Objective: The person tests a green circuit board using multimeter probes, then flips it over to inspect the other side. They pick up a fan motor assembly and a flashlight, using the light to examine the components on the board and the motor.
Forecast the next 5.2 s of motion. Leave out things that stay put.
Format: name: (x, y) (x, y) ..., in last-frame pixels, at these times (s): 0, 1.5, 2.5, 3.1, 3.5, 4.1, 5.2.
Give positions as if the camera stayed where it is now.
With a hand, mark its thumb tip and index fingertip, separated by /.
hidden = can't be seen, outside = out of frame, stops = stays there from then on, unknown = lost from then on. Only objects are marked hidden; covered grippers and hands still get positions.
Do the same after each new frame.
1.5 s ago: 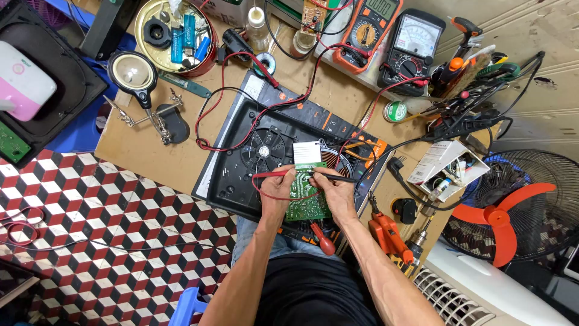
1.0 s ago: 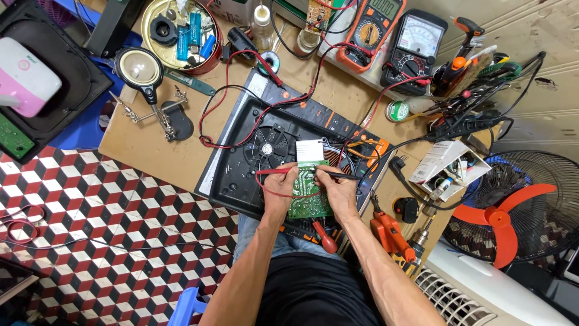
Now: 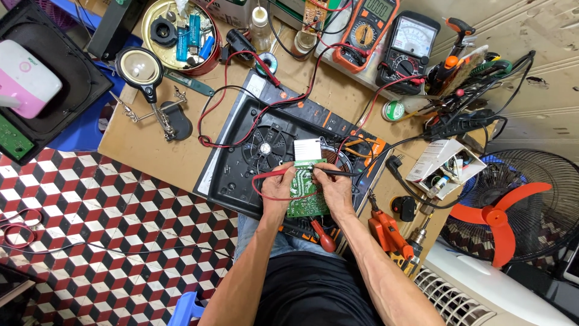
red multimeter probe: (274, 172) (271, 173) (275, 177) (269, 183) (273, 171) stops
black multimeter probe: (338, 173) (335, 174) (333, 178) (331, 183) (335, 172) (342, 172) (343, 174)

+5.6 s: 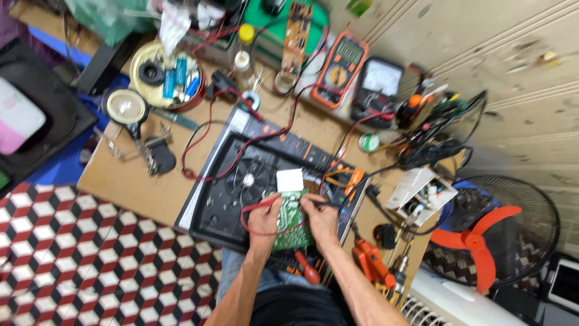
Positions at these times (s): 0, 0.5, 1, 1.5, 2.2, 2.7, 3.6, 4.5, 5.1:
red multimeter probe: (261, 206) (263, 207) (263, 202) (311, 235) (315, 280) (327, 246) (322, 233) (323, 200) (324, 199)
black multimeter probe: (324, 204) (327, 206) (324, 202) (318, 199) (307, 217) (300, 229) (268, 225) (256, 202) (258, 201)
left hand: (280, 201)/(280, 196) (282, 204)/(284, 198) (282, 199)/(282, 194) (302, 240)/(296, 239) (286, 268)/(287, 258) (313, 255)/(307, 250) (288, 236)/(288, 227) (278, 198)/(276, 193) (278, 196)/(275, 193)
right hand: (303, 202)/(301, 199) (305, 204)/(302, 200) (305, 200)/(303, 197) (305, 207)/(301, 205) (275, 252)/(292, 264) (363, 198)/(341, 216) (306, 237)/(302, 230) (305, 197)/(304, 193) (306, 196)/(305, 192)

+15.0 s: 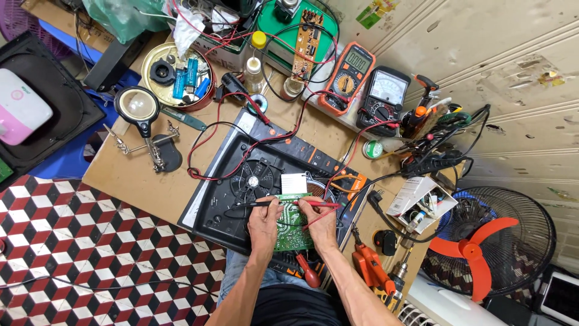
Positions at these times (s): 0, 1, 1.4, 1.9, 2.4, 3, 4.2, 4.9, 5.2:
red multimeter probe: (321, 204) (322, 204) (321, 199) (322, 203) (322, 204) (322, 204) (355, 228) (355, 235) (355, 235)
black multimeter probe: (259, 204) (260, 205) (259, 200) (257, 201) (258, 201) (259, 200) (338, 237) (371, 227) (371, 227)
left hand: (275, 201)/(275, 199) (277, 203)/(278, 201) (275, 197)/(276, 195) (274, 198)/(274, 197) (274, 199)/(274, 197) (274, 198)/(274, 196) (336, 260)/(329, 249) (276, 226)/(272, 217) (278, 224)/(278, 225)
right hand: (302, 203)/(300, 200) (303, 203)/(302, 202) (302, 199)/(301, 197) (303, 201)/(302, 197) (303, 201)/(302, 198) (304, 201)/(302, 198) (342, 232)/(331, 224) (322, 251)/(330, 236) (317, 240)/(324, 233)

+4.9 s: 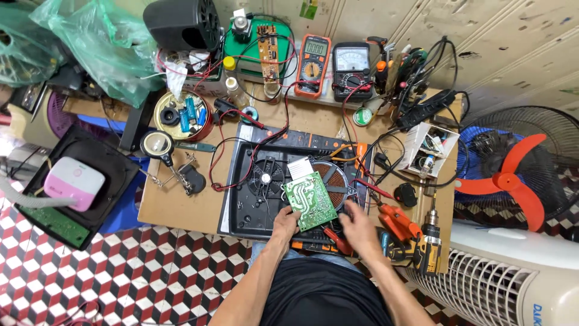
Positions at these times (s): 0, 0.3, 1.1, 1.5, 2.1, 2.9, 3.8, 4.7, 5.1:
green and tan circuit board with heatsink: (309, 197) (310, 197) (257, 206) (252, 214) (263, 212) (264, 209) (264, 209) (271, 209) (263, 206)
round copper coil assembly: (328, 186) (328, 186) (328, 186) (328, 186) (328, 186) (328, 186) (328, 186) (324, 190) (345, 181)
left hand: (300, 212)/(295, 207) (299, 208)/(301, 210) (263, 207)/(271, 206) (249, 214)/(260, 211) (258, 215)/(272, 208) (260, 208)/(268, 195) (255, 201)/(267, 198) (259, 198)/(272, 193) (248, 193)/(262, 194)
right hand: (341, 215)/(345, 200) (335, 207)/(341, 201) (245, 246)/(245, 233) (292, 230)/(294, 224) (298, 202)/(295, 200) (292, 206)/(293, 200) (292, 205)/(293, 200) (333, 213)/(332, 218) (351, 205)/(359, 201)

